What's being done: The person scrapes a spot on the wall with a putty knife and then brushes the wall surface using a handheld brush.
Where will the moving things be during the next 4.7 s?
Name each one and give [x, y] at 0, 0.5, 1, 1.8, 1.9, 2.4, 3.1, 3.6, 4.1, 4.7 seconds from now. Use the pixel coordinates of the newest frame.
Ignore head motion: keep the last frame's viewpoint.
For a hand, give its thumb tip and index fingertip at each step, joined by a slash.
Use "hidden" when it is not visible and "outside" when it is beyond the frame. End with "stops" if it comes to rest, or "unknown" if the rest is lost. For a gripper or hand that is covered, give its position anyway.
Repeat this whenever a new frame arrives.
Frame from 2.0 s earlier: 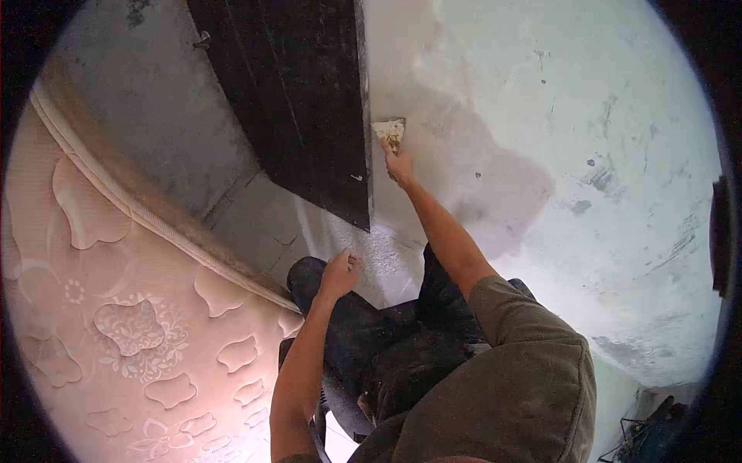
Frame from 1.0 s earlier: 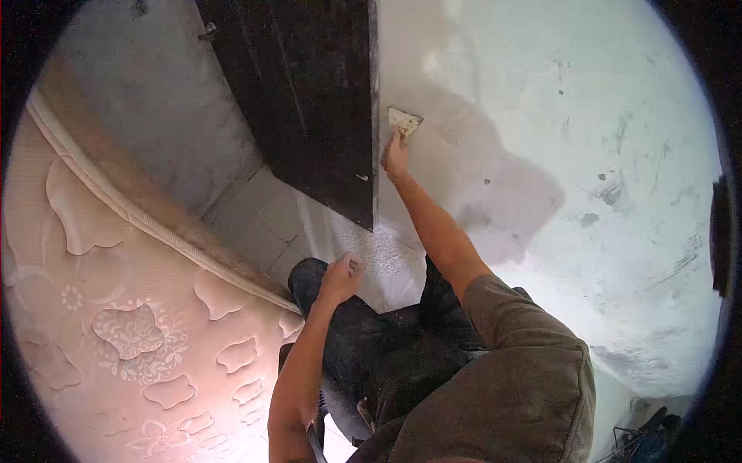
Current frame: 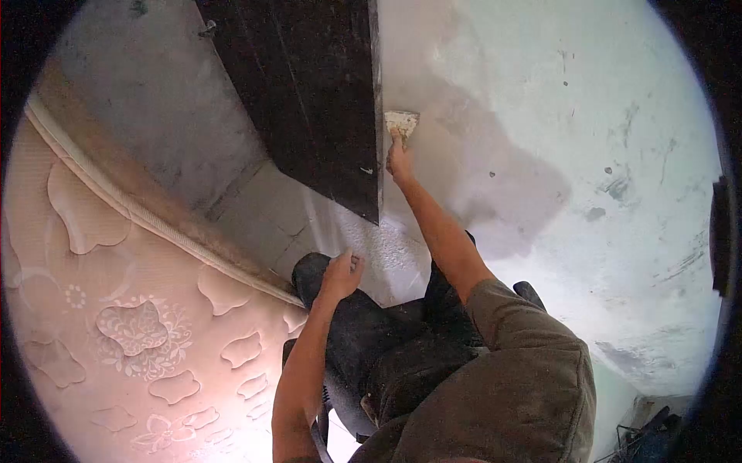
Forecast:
putty knife with wooden handle: [400, 128] [415, 113] [405, 133] [398, 125] [399, 127] [403, 126] stops
right hand: [395, 130]/[397, 151] [406, 116]/[404, 131] [397, 135]/[401, 156] [389, 127]/[388, 135] [392, 126]/[392, 133] [394, 129]/[394, 148] [398, 133]/[399, 138] [402, 131]/[400, 147] [403, 129]/[401, 143] [402, 134]/[407, 148]

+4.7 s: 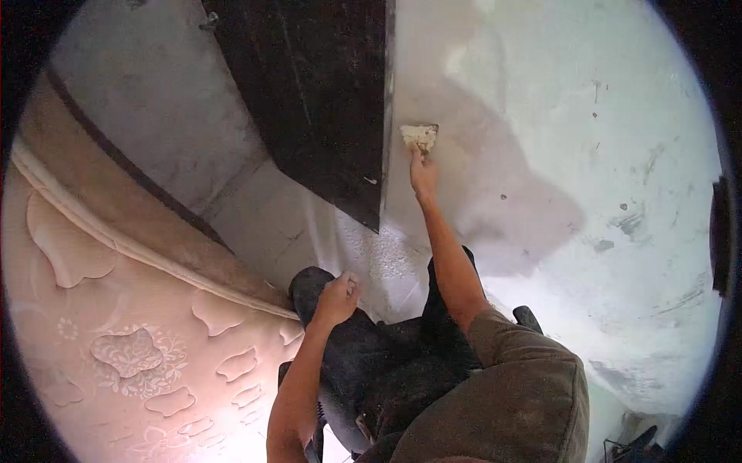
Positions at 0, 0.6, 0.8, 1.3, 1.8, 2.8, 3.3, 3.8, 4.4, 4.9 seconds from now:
putty knife with wooden handle: [420, 141] [433, 135] [427, 149] [422, 143] [422, 139] [423, 186] [486, 135] [476, 127] [467, 127] [464, 132]
left hand: [360, 286]/[355, 282] [362, 286]/[359, 282] [365, 287]/[361, 282] [363, 287]/[359, 283] [358, 287]/[353, 283] [373, 289]/[367, 285] [402, 279]/[398, 275] [420, 277]/[415, 273] stops
right hand: [414, 147]/[417, 161] [427, 140]/[431, 147] [423, 153]/[425, 157] [417, 149]/[421, 164] [414, 142]/[412, 155] [428, 202]/[430, 206] [484, 155]/[486, 158] [482, 150]/[487, 148] stops

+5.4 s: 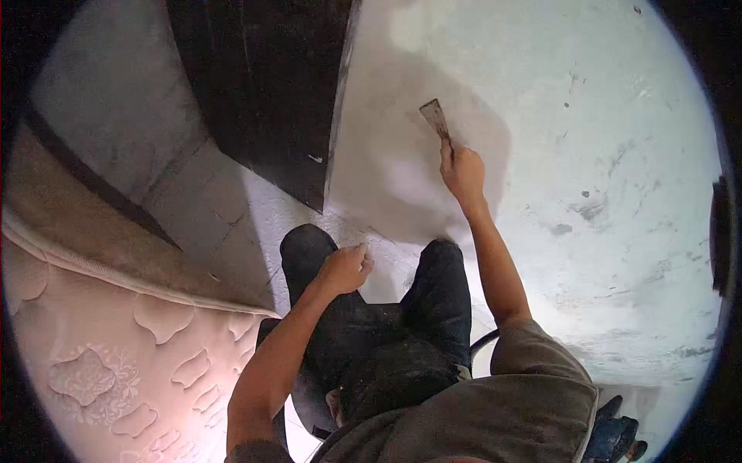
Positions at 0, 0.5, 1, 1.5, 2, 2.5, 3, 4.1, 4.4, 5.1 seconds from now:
putty knife with wooden handle: [438, 123] [423, 118] [428, 157] [369, 232] [381, 171] [361, 114] [364, 108] [368, 88] [374, 87] [377, 83]
left hand: [369, 262]/[363, 257] [370, 263]/[362, 260] [377, 253]/[369, 247] [376, 223]/[361, 231] [379, 154]/[383, 154] [368, 93]/[354, 103] [383, 96]/[355, 105] [398, 95]/[362, 78] [402, 95]/[368, 76] [403, 94]/[377, 72]
right hand: [446, 146]/[450, 149] [430, 136]/[434, 146] [429, 181]/[429, 191] [378, 254]/[386, 247] [393, 244]/[398, 237] [388, 248]/[393, 243] [386, 250]/[390, 246] stops

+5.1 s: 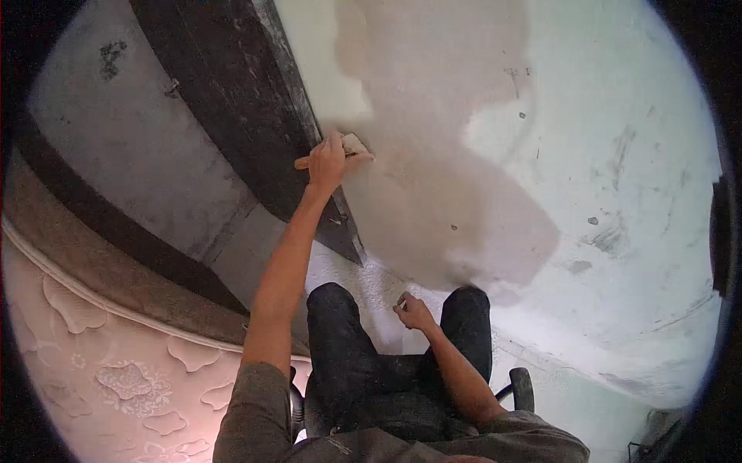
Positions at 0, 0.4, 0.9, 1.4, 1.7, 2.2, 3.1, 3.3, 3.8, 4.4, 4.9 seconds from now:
putty knife with wooden handle: [343, 152] [349, 150] [358, 158] [346, 150] [349, 153] [349, 151] [341, 154] [344, 155] stops
left hand: [371, 155]/[341, 142] [374, 158]/[347, 139] [385, 168]/[361, 147] [371, 153]/[346, 139] [376, 156]/[351, 142] [366, 148]/[351, 137] [370, 156]/[341, 144] [373, 157]/[345, 144] [368, 149]/[347, 138] [368, 158]/[348, 146] [368, 152]/[346, 141]

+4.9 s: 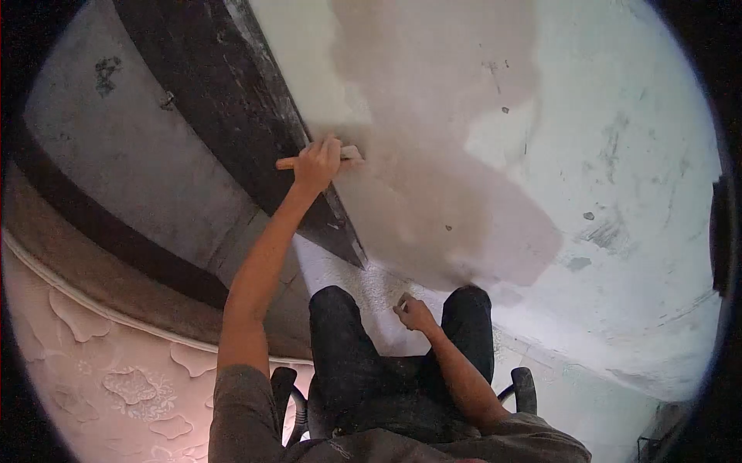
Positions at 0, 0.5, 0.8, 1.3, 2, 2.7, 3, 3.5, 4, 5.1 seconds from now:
putty knife with wooden handle: [336, 156] [338, 161] [338, 161] [335, 159] [336, 159] [331, 164] [333, 165] [334, 162] [342, 188] [406, 274]
left hand: [357, 156]/[334, 146] [357, 162]/[338, 152] [355, 163]/[337, 147] [353, 160]/[332, 149] [350, 163]/[335, 149] [345, 162]/[327, 150] [349, 165]/[328, 152] [351, 163]/[332, 147] [362, 189]/[338, 179] [402, 259]/[398, 256]
right hand: [395, 306]/[402, 304] [397, 307]/[404, 305] [397, 308]/[404, 305] [397, 308]/[404, 305] [396, 310]/[403, 306] [397, 309]/[403, 306] [397, 309]/[404, 306] [396, 309]/[403, 307] [398, 311]/[405, 309] [414, 285]/[406, 297]

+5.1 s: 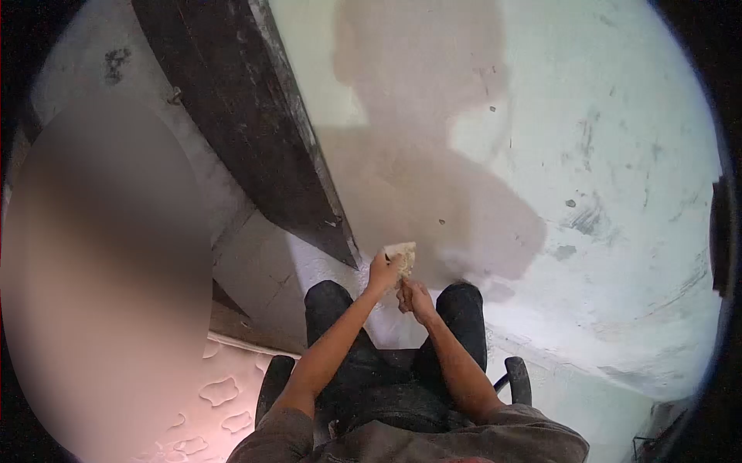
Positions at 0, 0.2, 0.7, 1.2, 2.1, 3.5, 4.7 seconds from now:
putty knife with wooden handle: [401, 266] [408, 265] [394, 203] [389, 188] [384, 181] [373, 173] [358, 160]
left hand: [398, 252]/[393, 251] [402, 253]/[398, 253] [360, 260]/[358, 263] [344, 258]/[342, 262] stops
right hand: [408, 276]/[401, 289] [411, 274]/[405, 288] [399, 219]/[405, 228] [388, 202]/[395, 211] [387, 196]/[393, 205] [385, 188]/[394, 190] [375, 174]/[387, 174]

